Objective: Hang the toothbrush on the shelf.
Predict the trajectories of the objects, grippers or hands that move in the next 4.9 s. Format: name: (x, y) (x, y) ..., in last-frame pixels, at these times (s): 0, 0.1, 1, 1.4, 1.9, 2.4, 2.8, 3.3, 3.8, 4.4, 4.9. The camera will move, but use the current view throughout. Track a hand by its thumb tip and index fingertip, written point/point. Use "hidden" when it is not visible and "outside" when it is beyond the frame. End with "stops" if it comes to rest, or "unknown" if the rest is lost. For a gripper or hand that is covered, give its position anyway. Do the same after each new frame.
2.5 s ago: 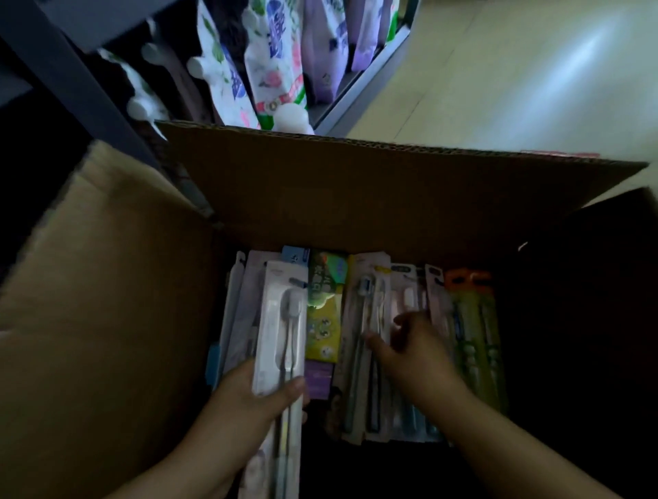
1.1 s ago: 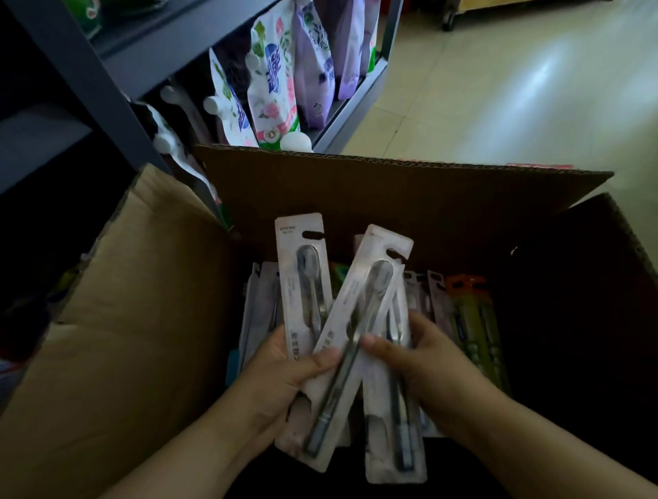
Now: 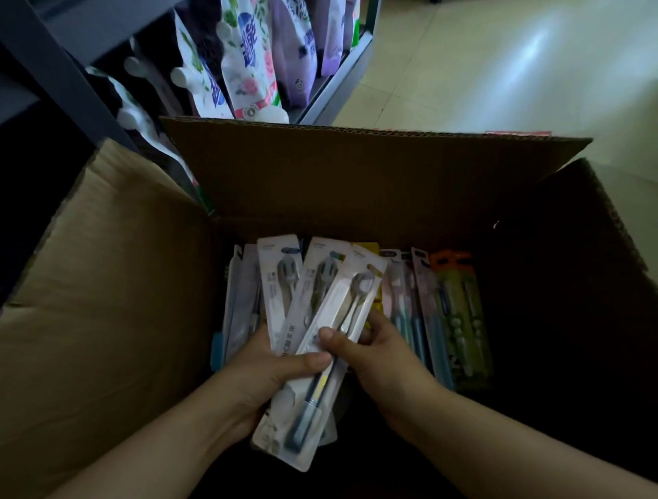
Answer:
grey toothbrush in white pack: (283, 314) (272, 303) hidden hidden hidden hidden hidden hidden hidden hidden hidden
grey toothbrush in white pack: (308, 314) (299, 299) hidden hidden hidden hidden hidden hidden hidden hidden hidden
grey toothbrush in white pack: (324, 360) (315, 345) hidden hidden hidden hidden hidden hidden hidden hidden hidden
left hand: (331, 362)/(325, 312) (323, 347)/(318, 308) unknown

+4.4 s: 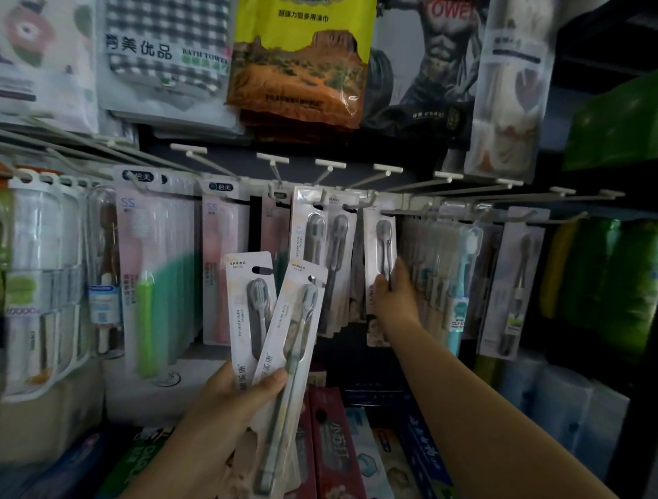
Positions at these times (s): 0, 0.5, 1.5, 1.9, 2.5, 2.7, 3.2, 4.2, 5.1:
grey toothbrush in white pack: (250, 340) (251, 350) (266, 388) (251, 375) (277, 382) (299, 391) (395, 317) (379, 264) hidden
grey toothbrush in white pack: (286, 376) (287, 382) (381, 275) (377, 270) (372, 264) (372, 264) hidden hidden hidden
grey toothbrush in white pack: (381, 268) (371, 258) hidden hidden hidden hidden hidden hidden hidden
left hand: (304, 365)/(292, 349) (295, 381)/(292, 361) (287, 379)/(292, 372) (288, 372)/(282, 375) (301, 379)/(305, 374) (323, 385)/(321, 370) (311, 407)/(317, 412) (266, 425)/(270, 427) outside
right hand: (383, 274)/(399, 254) (363, 303)/(388, 288) (381, 261)/(393, 246) (381, 263)/(394, 252) (367, 294)/(383, 283) (342, 338)/(336, 338) (396, 292)/(387, 293) (378, 270)/(381, 292) unknown

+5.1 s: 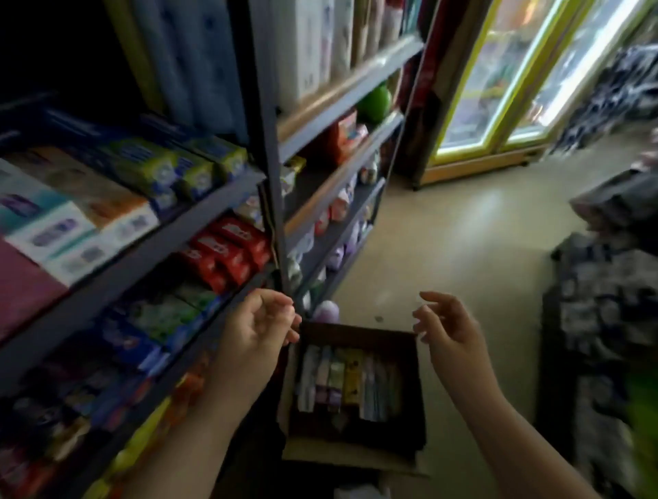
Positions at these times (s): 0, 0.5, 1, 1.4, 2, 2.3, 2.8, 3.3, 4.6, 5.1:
blue toothbrush in pink-teal pack: hidden (369, 388) (369, 388) (369, 388) (375, 387) (374, 382) (374, 356) (371, 352) (269, 118) outside
blue toothbrush in pink-teal pack: hidden (376, 390) (376, 390) (376, 390) (380, 390) (369, 396) (362, 353) (359, 358) (199, 179) outside
blue toothbrush in pink-teal pack: hidden (385, 385) (385, 385) (383, 389) (385, 384) (374, 382) (364, 370) (351, 357) (169, 194) outside
left hand: (288, 309)/(293, 313) (343, 388)/(347, 388) (352, 413)/(351, 409) (365, 409)/(363, 410) (377, 410)/(380, 408) (376, 416)/(375, 406) (376, 392)/(369, 385) (371, 374)/(359, 370) (263, 209)/(222, 203) outside
right hand: (418, 310)/(415, 299) (414, 401)/(414, 395) (383, 412)/(390, 419) (385, 408)/(380, 414) (390, 409)/(385, 406) (384, 405)/(382, 407) (370, 407)/(377, 406) (372, 384)/(376, 384) (251, 237)/(240, 193) (81, 144)/(59, 87)

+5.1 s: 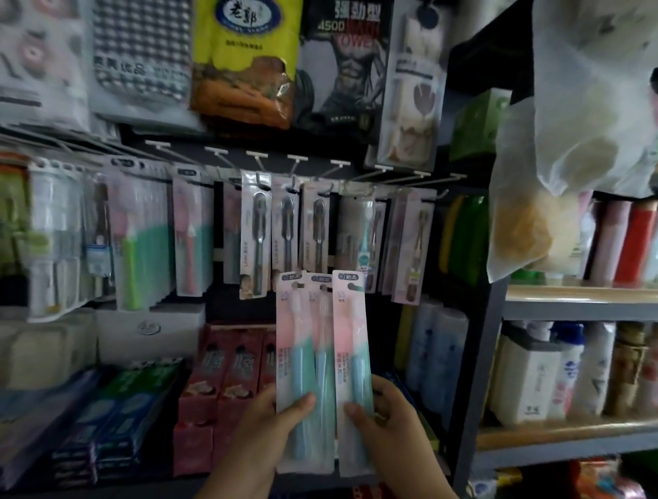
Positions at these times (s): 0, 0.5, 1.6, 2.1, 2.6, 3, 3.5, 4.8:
blue toothbrush in pink-teal pack: (353, 372) (288, 349) (135, 219) (144, 208) (132, 213) (132, 213) (132, 213) hidden
blue toothbrush in pink-teal pack: (323, 372) (253, 351) (104, 292) (100, 284) (106, 298) (158, 312) (221, 240) (205, 224)
blue toothbrush in pink-teal pack: (295, 370) (227, 350) (89, 293) (82, 288) (86, 305) (144, 318) (119, 311) (184, 296)
left hand: (314, 402)/(317, 389) (244, 373)/(244, 359) (82, 333)/(124, 316) (95, 348)/(100, 311) (91, 351)/(123, 333) (159, 351)/(162, 334) (117, 364)/(154, 334) (173, 359)/(175, 346)
right hand: (342, 408)/(351, 380) (297, 388)/(304, 359) (222, 260)/(239, 246) (224, 252)/(237, 252) (214, 301)/(217, 315) (157, 327)/(147, 332) (233, 246)/(239, 242) (176, 293)/(174, 289)

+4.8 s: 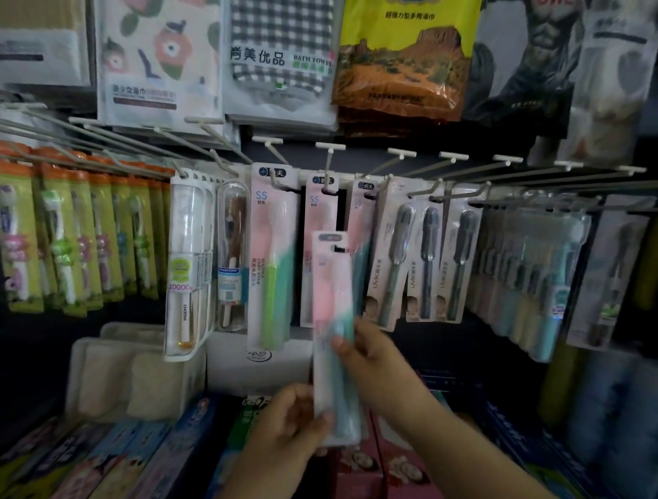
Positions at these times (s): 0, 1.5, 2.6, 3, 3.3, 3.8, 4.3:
blue toothbrush in pink-teal pack: (335, 337) (359, 250) hidden hidden hidden hidden hidden
left hand: (328, 421)/(329, 403) (256, 431)/(259, 432) outside outside outside outside outside
right hand: (331, 335)/(325, 329) (362, 275)/(367, 297) outside unknown

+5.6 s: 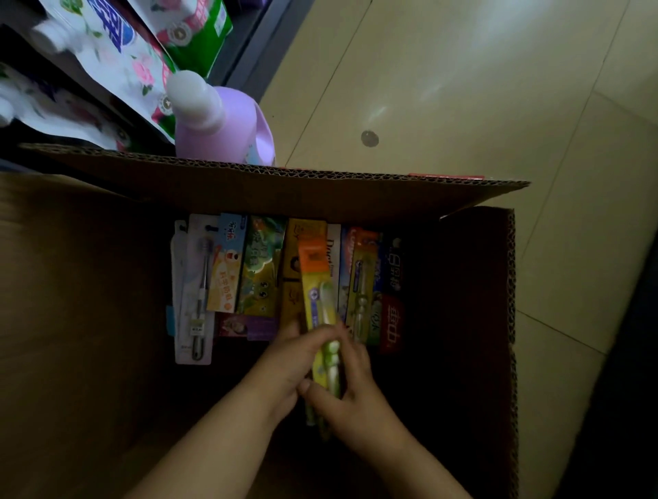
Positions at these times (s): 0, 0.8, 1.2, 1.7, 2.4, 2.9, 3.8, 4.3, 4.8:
child's toothbrush in yellow-orange pack: (361, 288) (369, 289) (349, 314) hidden hidden hidden hidden hidden hidden
pair of yellow-orange toothbrush packs: (322, 329) (261, 336) (247, 385) hidden hidden hidden hidden hidden hidden
left hand: (342, 326)/(339, 313) (283, 329)/(280, 310) (275, 349)/(283, 335) unknown
right hand: (295, 375)/(323, 318) (352, 321)/(371, 301) (342, 349)/(351, 329) unknown

